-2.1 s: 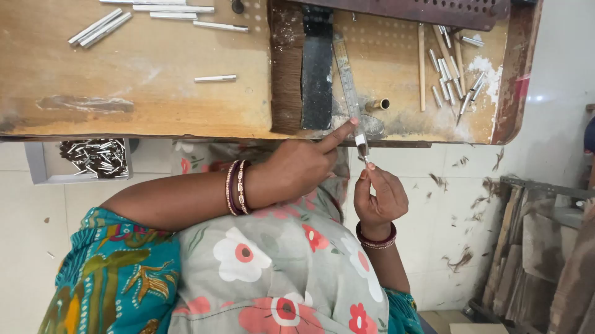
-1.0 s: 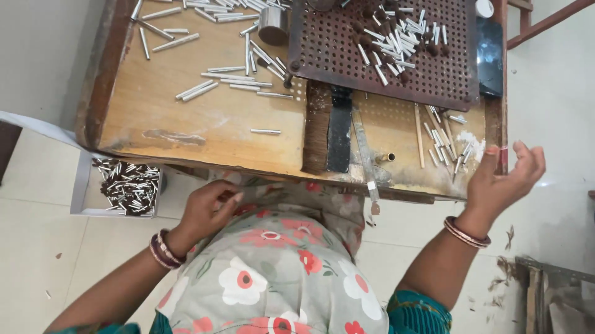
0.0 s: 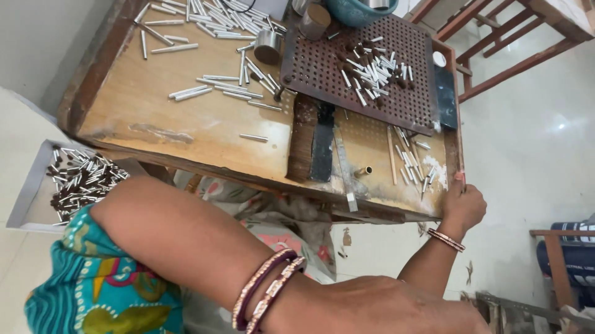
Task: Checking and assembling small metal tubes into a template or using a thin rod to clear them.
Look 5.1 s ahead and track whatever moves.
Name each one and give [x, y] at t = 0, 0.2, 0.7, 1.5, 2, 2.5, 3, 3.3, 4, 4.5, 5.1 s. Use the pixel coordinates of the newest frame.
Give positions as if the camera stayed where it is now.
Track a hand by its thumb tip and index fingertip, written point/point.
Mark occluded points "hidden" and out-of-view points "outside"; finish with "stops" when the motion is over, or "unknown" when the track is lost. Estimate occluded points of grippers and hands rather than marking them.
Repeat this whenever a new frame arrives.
brass cylinder mould: [363, 172] [363, 172] [363, 172] [363, 172] [363, 172] [379, 167] [384, 158] [387, 153] [358, 152] stops
left hand: outside [483, 288]/[486, 294] [460, 198]/[462, 215] [305, 152]/[311, 116] [313, 158]/[300, 117] [289, 136]/[281, 107] [287, 140]/[283, 122] [286, 136]/[284, 118] [302, 152]/[312, 123] [278, 140]/[302, 121] [304, 162]/[302, 153]
right hand: [460, 174]/[461, 192] [458, 172]/[459, 190] [477, 184]/[481, 198] [447, 168]/[460, 163] [319, 172]/[330, 166] [366, 169]/[375, 162] [379, 148]/[382, 147] [379, 157]/[388, 148] [378, 167]/[353, 132] [314, 164]/[317, 161] [313, 156]/[318, 157]

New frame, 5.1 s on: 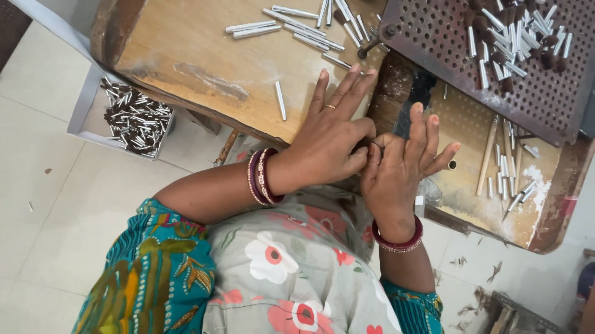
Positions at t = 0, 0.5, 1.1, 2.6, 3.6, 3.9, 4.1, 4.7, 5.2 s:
brass cylinder mould: [451, 165] [451, 165] [451, 165] [463, 169] [475, 158] [466, 159] [467, 157] [467, 151] [451, 157]
tuft of brown bristles: hidden [401, 168] [469, 188] [455, 165] [459, 151] [450, 153] [449, 150] [453, 144] [449, 152]
left hand: [363, 151]/[363, 139] [387, 165]/[381, 143] [405, 196]/[399, 185] [378, 122]/[368, 109] [362, 118]/[356, 110] [363, 121]/[356, 110] [361, 120]/[354, 110] [362, 120]/[355, 109] [396, 147]/[392, 135]
right hand: [374, 142]/[381, 144] [408, 171]/[415, 172] [477, 197]/[475, 188] [436, 158]/[451, 152] [438, 152]/[451, 145] [431, 149]/[450, 151] [431, 147]/[447, 149] [427, 145]/[442, 150] [460, 149]/[460, 152]

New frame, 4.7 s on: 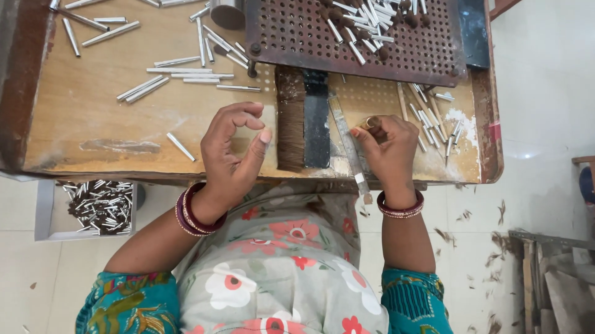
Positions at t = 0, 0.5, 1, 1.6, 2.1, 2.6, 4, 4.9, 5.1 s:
brass cylinder mould: [372, 124] [355, 135] stops
tuft of brown bristles: [373, 122] [369, 129] [368, 167] [339, 166] [329, 171] hidden hidden [343, 180] [343, 181]
left hand: [267, 133]/[256, 126] [298, 146]/[289, 137] [353, 171]/[355, 160] [328, 167]/[325, 169] [323, 179]/[324, 178] [272, 119]/[270, 112] [325, 171]/[333, 166] [318, 181]/[321, 172] [319, 183]/[320, 172]
right hand: [351, 131]/[367, 129] [376, 124]/[379, 126] [390, 171]/[383, 169] [372, 180]/[376, 174] [329, 191]/[337, 170] [364, 172]/[369, 169] [366, 182]/[370, 171] [356, 183]/[350, 174] [354, 182]/[349, 174]

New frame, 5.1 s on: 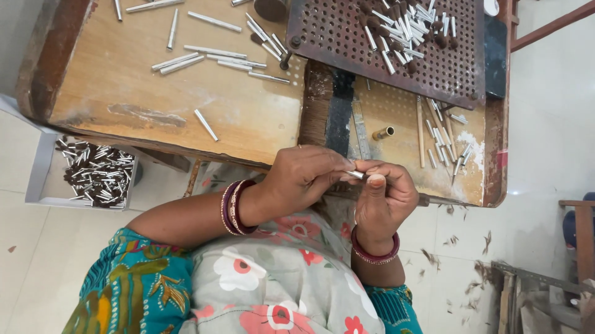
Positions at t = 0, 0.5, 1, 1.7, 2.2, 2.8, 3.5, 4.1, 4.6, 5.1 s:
wooden-handled push rod: [420, 133] [420, 133] [420, 133] [420, 133] [417, 120] [396, 166] [349, 170] [415, 149] stops
silver ferrule tube: [356, 174] [354, 176] [350, 175] [355, 181] [295, 106] [306, 108] [325, 134] [352, 179] [348, 190] [354, 185]
tuft of brown bristles: [366, 177] hidden hidden hidden hidden hidden hidden [352, 172] stops
left hand: [342, 176]/[347, 165] [342, 178]/[347, 169] [339, 175]/[342, 169] [345, 182]/[348, 172] [300, 117]/[298, 112] [307, 116]/[306, 113] [322, 138]/[321, 139] [351, 185]/[346, 175] [340, 169]/[339, 172] [341, 170]/[343, 170]
right hand: [378, 178]/[371, 171] [360, 183]/[370, 176] [370, 197]/[382, 169] [357, 191]/[368, 172] [417, 134]/[424, 135] [398, 172]/[404, 172] [356, 179]/[362, 174] [347, 192]/[354, 177] [343, 197]/[349, 189] [347, 196]/[353, 187]

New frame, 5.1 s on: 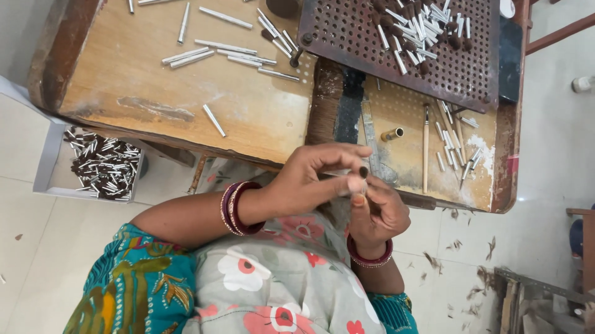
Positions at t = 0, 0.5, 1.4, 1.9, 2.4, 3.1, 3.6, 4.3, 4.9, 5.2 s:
silver ferrule tube: [363, 186] [359, 186] [346, 191] [362, 183] [391, 197] [378, 205] [454, 67] hidden hidden hidden
tuft of brown bristles: [363, 172] [359, 174] [362, 172] [364, 170] [394, 185] [376, 196] hidden hidden hidden hidden
left hand: [350, 170]/[352, 171] [356, 191]/[354, 186] [344, 171]/[343, 177] [355, 182]/[356, 178] [359, 213]/[359, 194] [332, 211]/[333, 205] [347, 209]/[336, 200] [291, 139]/[285, 102] [317, 157]/[314, 147] [317, 161]/[313, 150]
right hand: [355, 196]/[361, 187] [343, 200]/[356, 182] [343, 196]/[348, 190] [353, 197]/[357, 191] [380, 204]/[391, 204] [383, 216]/[383, 208] [463, 94]/[464, 85] [329, 164]/[335, 157] [327, 148]/[335, 149] [355, 160]/[363, 158]

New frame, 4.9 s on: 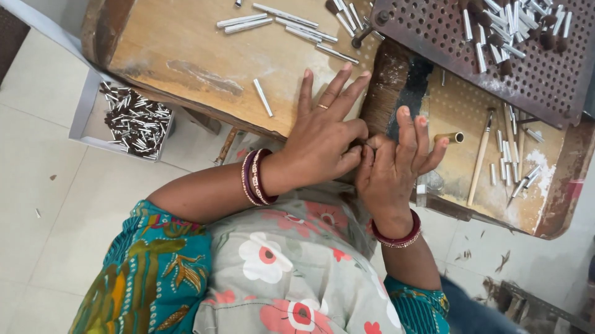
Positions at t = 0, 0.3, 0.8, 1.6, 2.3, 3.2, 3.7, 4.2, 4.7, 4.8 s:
brass cylinder mould: [450, 138] [450, 138] [450, 138] [450, 138] hidden [442, 152] [450, 150] [450, 143] [438, 144] [439, 145]
tuft of brown bristles: hidden [396, 158] [420, 165] [458, 177] hidden [445, 153] [451, 149] [450, 141] hidden hidden
left hand: [356, 151]/[355, 141] [358, 157]/[355, 145] [397, 182]/[387, 181] [428, 160]/[423, 149] [443, 144]/[491, 106] [367, 105]/[354, 102] [363, 105]/[355, 95] [361, 107]/[354, 97] [361, 110]/[353, 101] [362, 111]/[355, 101]
right hand: [367, 143]/[374, 146] [399, 161]/[405, 160] [394, 187]/[405, 174] [463, 181]/[459, 178] [453, 146]/[460, 140] [428, 148]/[442, 143] [426, 143]/[442, 147] [424, 140]/[442, 146] [447, 136]/[456, 135] [449, 136]/[455, 136]

